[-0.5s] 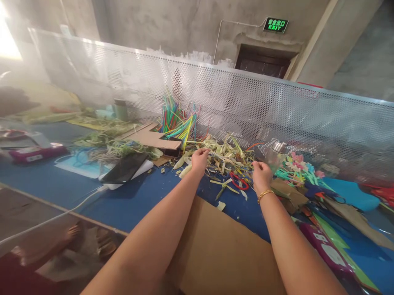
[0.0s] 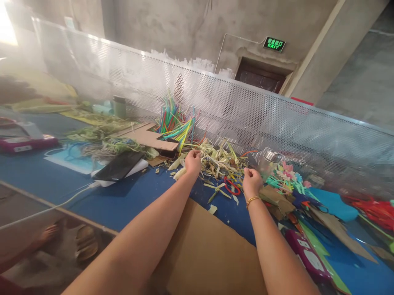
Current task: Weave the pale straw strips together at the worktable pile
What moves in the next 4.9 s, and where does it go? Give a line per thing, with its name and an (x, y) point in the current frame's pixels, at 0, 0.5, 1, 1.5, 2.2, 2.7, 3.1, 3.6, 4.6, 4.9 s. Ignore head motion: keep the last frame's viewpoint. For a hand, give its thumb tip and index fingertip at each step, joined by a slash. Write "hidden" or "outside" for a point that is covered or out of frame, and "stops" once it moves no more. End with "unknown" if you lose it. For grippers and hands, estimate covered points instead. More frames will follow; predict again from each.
left hand: (199, 156)/(200, 154) (197, 155)/(197, 153) (214, 161)/(215, 158) (223, 175)/(223, 176) (228, 173)/(227, 170) (221, 160)/(223, 164) (227, 168)/(221, 169) (218, 160)/(214, 166) (222, 165)/(220, 170) (222, 172)/(219, 174)
right hand: (247, 169)/(245, 172) (244, 171)/(243, 174) (237, 169)/(237, 173) (226, 172)/(226, 175) (226, 170)/(224, 174) (221, 171)/(219, 177) (221, 173)/(224, 166) (223, 170)/(219, 170) (221, 173)/(221, 175) (227, 172)/(226, 175)

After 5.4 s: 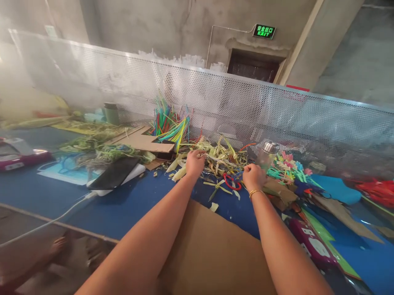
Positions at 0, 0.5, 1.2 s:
thin pale straw strip: (225, 161) (220, 171) (224, 165)
left hand: (205, 156)/(205, 154) (219, 171)/(221, 170) (227, 169)/(225, 166)
right hand: (247, 167)/(244, 170) (220, 178)/(220, 179) (224, 165)/(225, 166)

